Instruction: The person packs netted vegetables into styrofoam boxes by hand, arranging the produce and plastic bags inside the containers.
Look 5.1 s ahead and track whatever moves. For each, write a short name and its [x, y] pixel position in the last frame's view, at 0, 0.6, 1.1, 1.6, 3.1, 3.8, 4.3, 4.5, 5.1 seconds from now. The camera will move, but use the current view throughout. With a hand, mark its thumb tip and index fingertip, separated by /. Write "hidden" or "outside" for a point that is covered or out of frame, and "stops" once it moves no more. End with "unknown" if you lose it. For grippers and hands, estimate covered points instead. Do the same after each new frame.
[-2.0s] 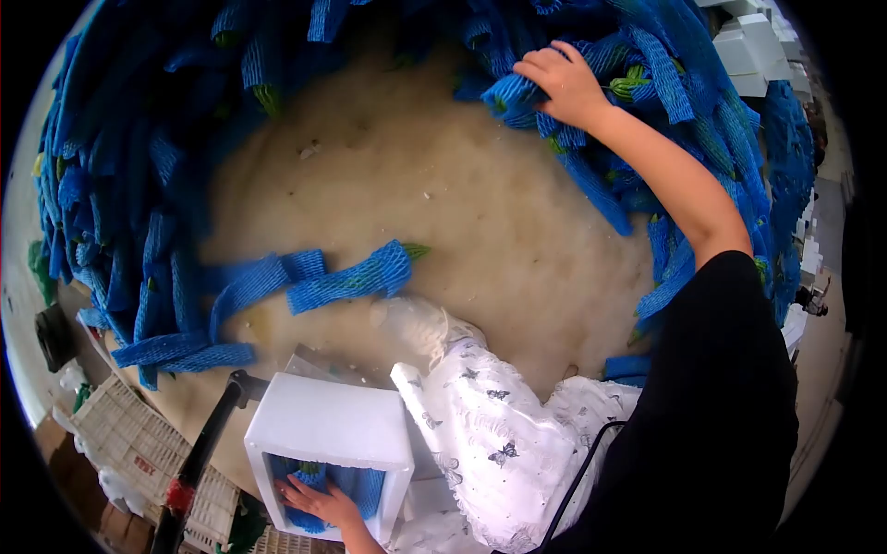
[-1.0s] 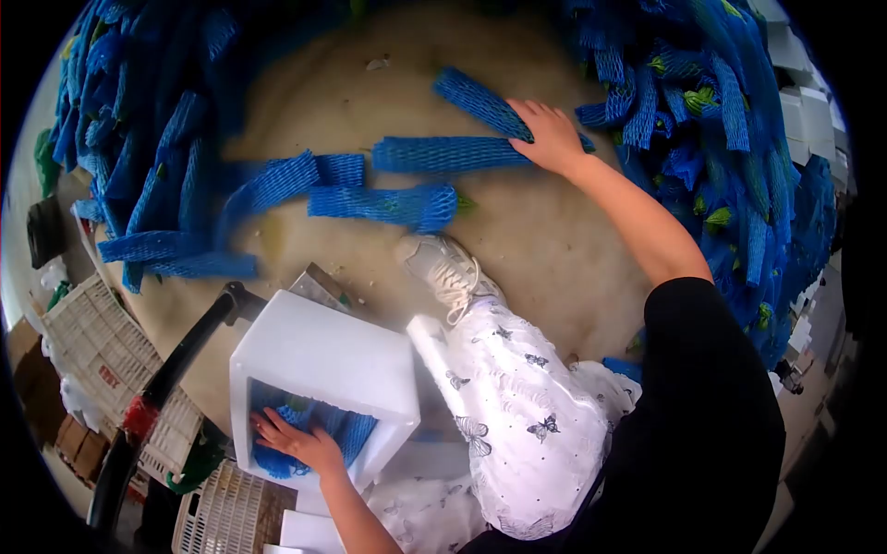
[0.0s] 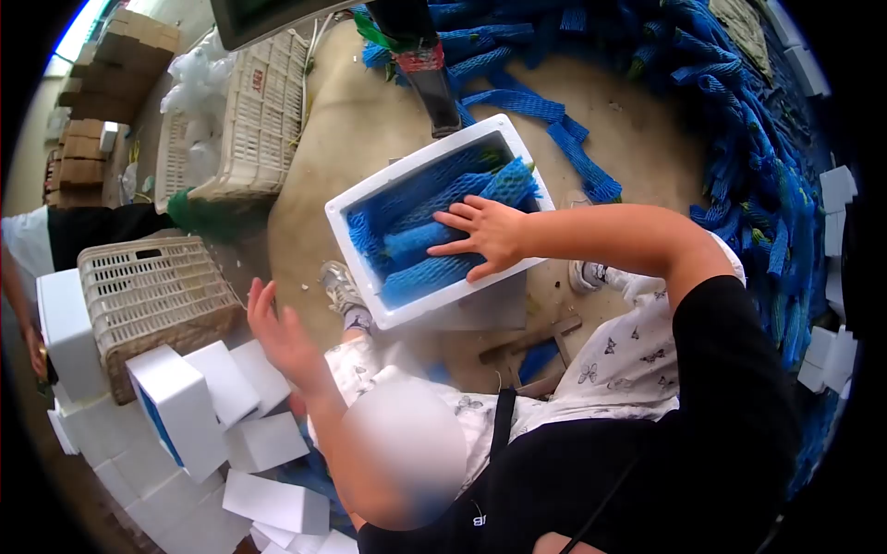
gourd in blue foam net: [430, 276] [430, 276] [430, 276] [465, 255] [600, 150] [587, 163] [488, 244] [519, 255] [481, 265]
gourd in blue foam net: [455, 222] [460, 219] [460, 219] [442, 219] [655, 243] [597, 167] stops
gourd in blue foam net: hidden hidden hidden hidden hidden hidden [770, 294] [777, 264] [430, 245]
left hand: [291, 308]/[270, 285] [295, 346]/[278, 322] [377, 303]/[370, 280] [433, 275]/[413, 272] [567, 179]/[520, 144] [523, 211]/[505, 160] [419, 282]/[411, 243] [459, 283]/[458, 244] [450, 288]/[427, 249]
right hand: [473, 275]/[428, 254] [497, 374]/[464, 358] [515, 337]/[497, 329] [516, 214]/[483, 191] [665, 271]/[667, 271] [778, 318]/[784, 309] [764, 295]/[768, 303] [767, 291]/[763, 275] [488, 238]/[460, 222]

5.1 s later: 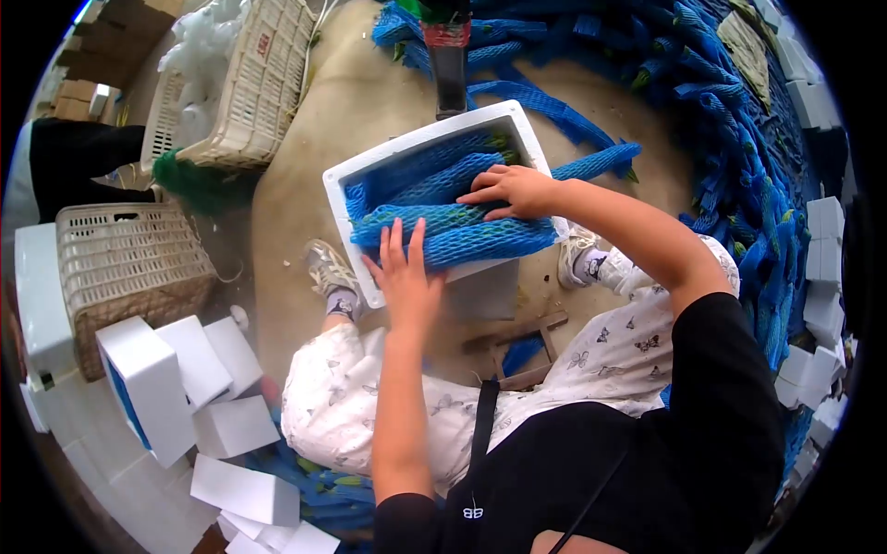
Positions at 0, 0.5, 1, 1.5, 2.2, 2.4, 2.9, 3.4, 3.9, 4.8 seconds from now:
gourd in blue foam net: [485, 242] [465, 227] [455, 243] [454, 255] [683, 268] [635, 312] [640, 317] stops
gourd in blue foam net: [432, 219] [442, 200] [456, 209] [464, 203] [474, 200] [450, 205] [469, 208] [448, 208] [431, 206] [429, 200]
gourd in blue foam net: hidden hidden hidden hidden hidden hidden hidden [690, 242] [655, 277] [655, 277]
gourd in blue foam net: hidden hidden hidden hidden hidden hidden [795, 267] [795, 267] [733, 283] [654, 280]
left hand: [447, 267]/[429, 222] [376, 292]/[355, 267] [398, 241]/[412, 201] [416, 213]/[410, 205] [420, 230]/[428, 183] [407, 245]/[408, 192] [460, 242]/[417, 203] [439, 241]/[405, 222] [417, 236]/[387, 200] [420, 229]/[384, 197]
right hand: [489, 219]/[462, 201] [525, 362]/[508, 353] [508, 257]/[490, 225] [512, 276]/[488, 238] [686, 291]/[697, 289] [648, 330]/[649, 324] [769, 280]/[785, 277] [755, 256]/[766, 264] [745, 290]/[740, 281] [773, 328]/[777, 345]

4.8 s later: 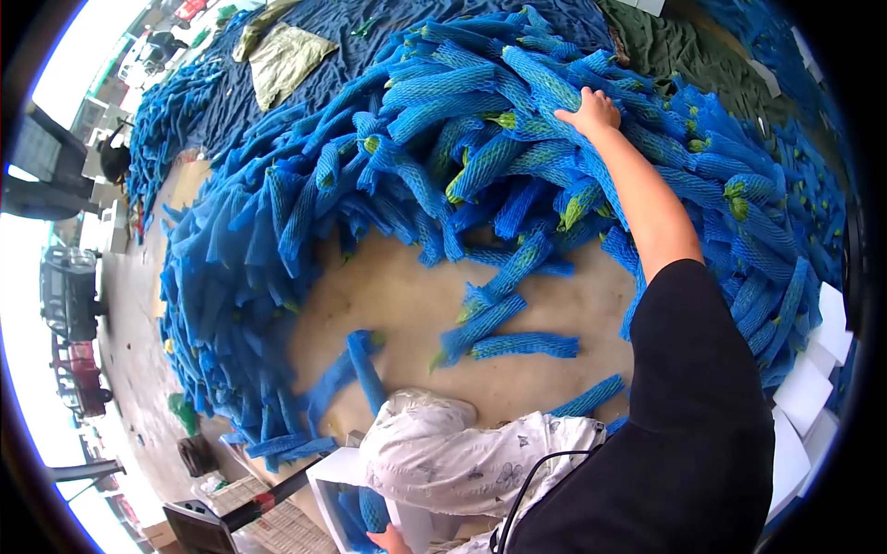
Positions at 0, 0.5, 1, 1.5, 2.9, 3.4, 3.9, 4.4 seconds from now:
gourd in blue foam net: [373, 510] [371, 507] [352, 544] stops
gourd in blue foam net: [547, 83] [489, 219] [375, 547] [360, 552] [387, 529] [375, 524] [313, 539] [323, 485]
left hand: [389, 520]/[366, 528] [389, 526]/[362, 526] outside outside outside outside [359, 536]/[351, 533] [374, 524]/[356, 521]
right hand: [559, 111]/[586, 91] [495, 273]/[503, 229] [387, 523]/[361, 532] [382, 548]/outside [379, 487]/[374, 481] [398, 553]/outside [308, 546]/[284, 543] [298, 492]/[279, 474]

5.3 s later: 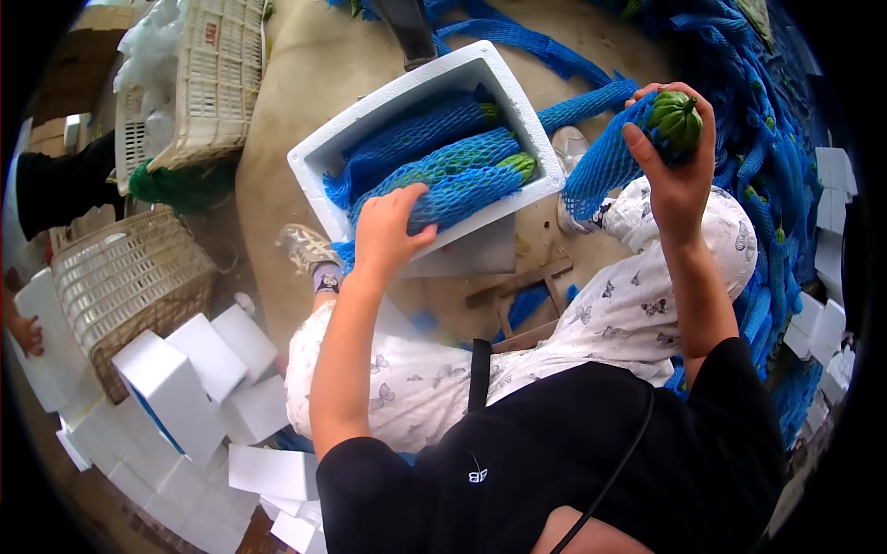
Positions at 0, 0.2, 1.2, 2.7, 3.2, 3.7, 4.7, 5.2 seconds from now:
white styrofoam box: [425, 155] [425, 155] [425, 155] [425, 155] [425, 155] [429, 153] [188, 340] [206, 405]
gourd in blue foam net: [441, 163] [441, 163] [441, 163] [441, 163] [441, 163] [441, 163] [181, 370] hidden
gourd in blue foam net: [626, 150] [618, 149] [441, 15] [413, 122] [390, 133] [388, 136] [147, 353] hidden
gourd in blue foam net: [450, 198] [447, 204] [451, 205] [451, 205] [451, 205] [451, 205] [201, 393] hidden
left hand: [425, 227]/[420, 194] [434, 230]/[425, 200] [416, 160]/[389, 137] [404, 185]/[389, 171] [418, 192]/[375, 163] [378, 190]/[329, 179] [191, 409]/[185, 406] [172, 431]/[175, 428]
right hand: [625, 132]/[664, 89] [615, 134]/[656, 92] [356, 17]/outside [361, 175]/[343, 175] [459, 143]/[438, 106] [539, 159]/[543, 124] [198, 314]/[197, 300] [187, 402]/[182, 387]

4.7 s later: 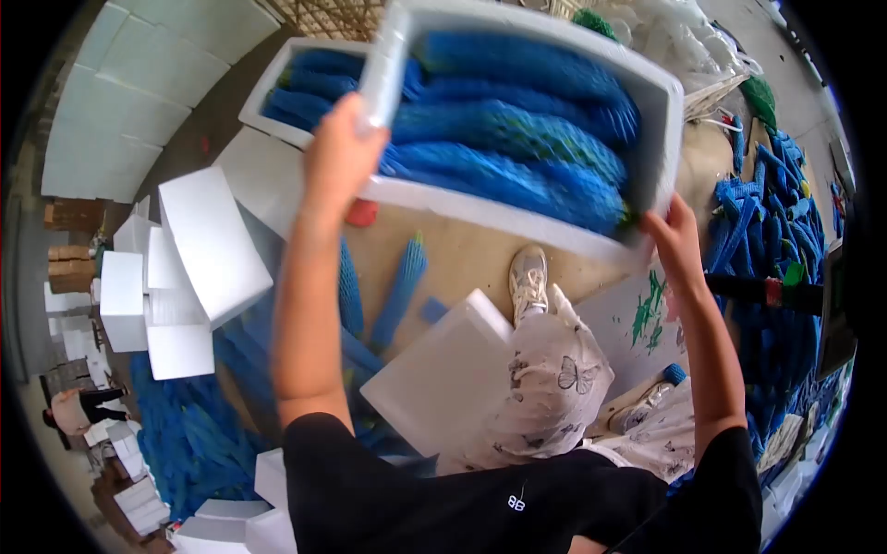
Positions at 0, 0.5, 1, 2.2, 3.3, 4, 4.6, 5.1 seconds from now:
white styrofoam box: [516, 132] [302, 127] [299, 72] stops
white styrofoam box: [437, 377] [437, 377] [421, 347] [645, 356] [654, 345] [644, 335] stops
clear plastic bag: hidden hidden hidden [636, 72] [643, 362] hidden hidden hidden
gourd in blue foam net: hidden hidden hidden hidden hidden [696, 500] [675, 482] [680, 388]
left hand: [377, 126]/[366, 111] [241, 73]/[237, 78] [251, 195]/[226, 172] [651, 93]/[639, 81] [625, 346]/[631, 313] [615, 376]/[621, 347] [620, 379]/[629, 352] [616, 368]/[629, 344]
right hand: [643, 211]/[637, 196] [368, 112]/[379, 97] [459, 291]/[437, 286] [703, 368]/[709, 353] [704, 354]/[704, 344] [686, 495]/[686, 507] [663, 502]/[667, 499] [682, 424]/[688, 419]

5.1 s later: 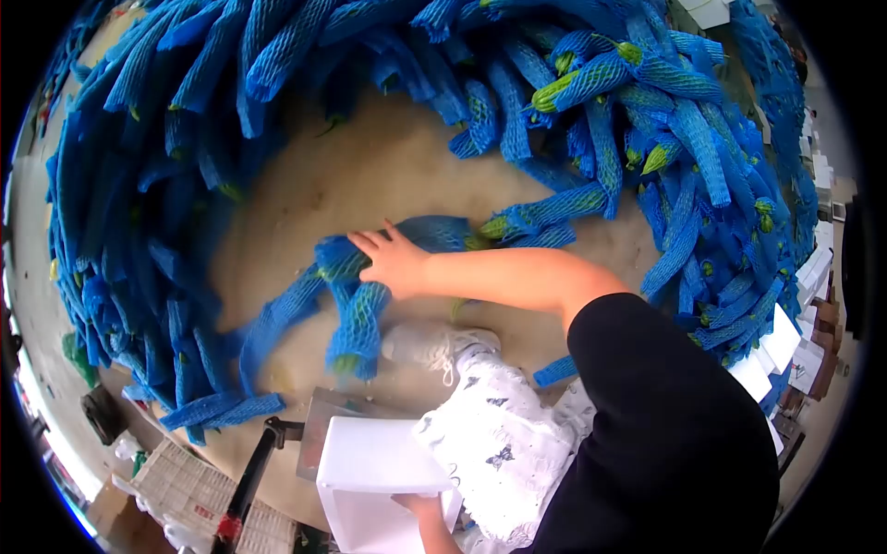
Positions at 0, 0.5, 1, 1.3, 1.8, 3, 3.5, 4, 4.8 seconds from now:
gourd in blue foam net: [360, 325] [405, 285] [403, 449] [378, 498] [369, 490] [359, 484] [371, 504] stops
gourd in blue foam net: [402, 241] [374, 237] [287, 497] [406, 552] [388, 527] [383, 502] stops
gourd in blue foam net: hidden hidden hidden hidden hidden [743, 197] [673, 81] [653, 96] [593, 89]
left hand: [431, 471]/[400, 462] [438, 490]/[404, 476] [437, 494]/[404, 482] [423, 498]/[407, 487] [388, 513]/[364, 509] [390, 493]/[381, 495] [417, 488]/[411, 481] stops
right hand: [396, 290]/[380, 277] [435, 276]/[417, 252] [388, 492]/[351, 499] [389, 540]/[368, 544] [418, 537]/[394, 528] [415, 499]/[414, 493] [684, 106]/[682, 75] [658, 105]/[647, 68] [591, 136]/[561, 78]

